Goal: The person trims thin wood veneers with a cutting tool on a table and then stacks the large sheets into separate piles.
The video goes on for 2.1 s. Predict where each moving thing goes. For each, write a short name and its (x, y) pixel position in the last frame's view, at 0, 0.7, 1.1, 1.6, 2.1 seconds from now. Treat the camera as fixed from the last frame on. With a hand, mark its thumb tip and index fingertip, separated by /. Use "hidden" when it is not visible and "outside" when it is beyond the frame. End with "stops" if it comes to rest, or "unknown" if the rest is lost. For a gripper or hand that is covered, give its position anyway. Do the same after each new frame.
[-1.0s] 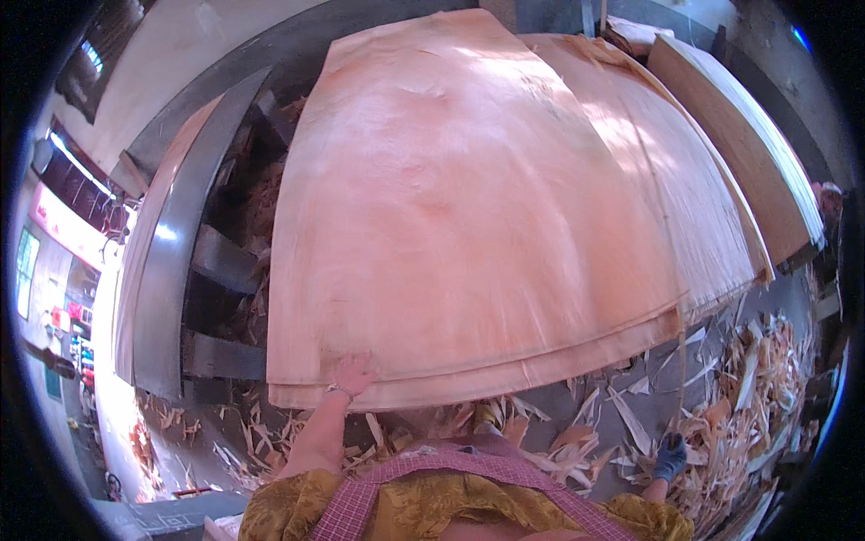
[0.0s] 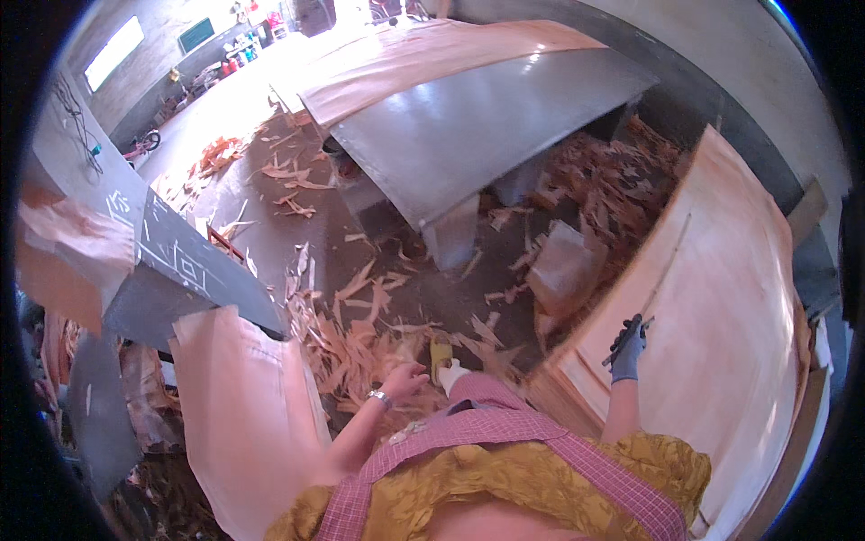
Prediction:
long thin bamboo stick: (668, 266) (419, 83) (343, 79) (345, 70) (347, 58)
small dark cutting tool: (626, 342) (391, 154) (338, 127) (359, 109) (360, 103)
left hand: (427, 379)/(421, 371) (322, 195)/(326, 197) (304, 125)/(303, 137) (290, 113)/(285, 120) (304, 91)/(298, 96)
right hand: (639, 315)/(628, 324) (395, 141)/(391, 148) (330, 126)/(350, 126) (353, 109)/(367, 111) (358, 102)/(361, 106)

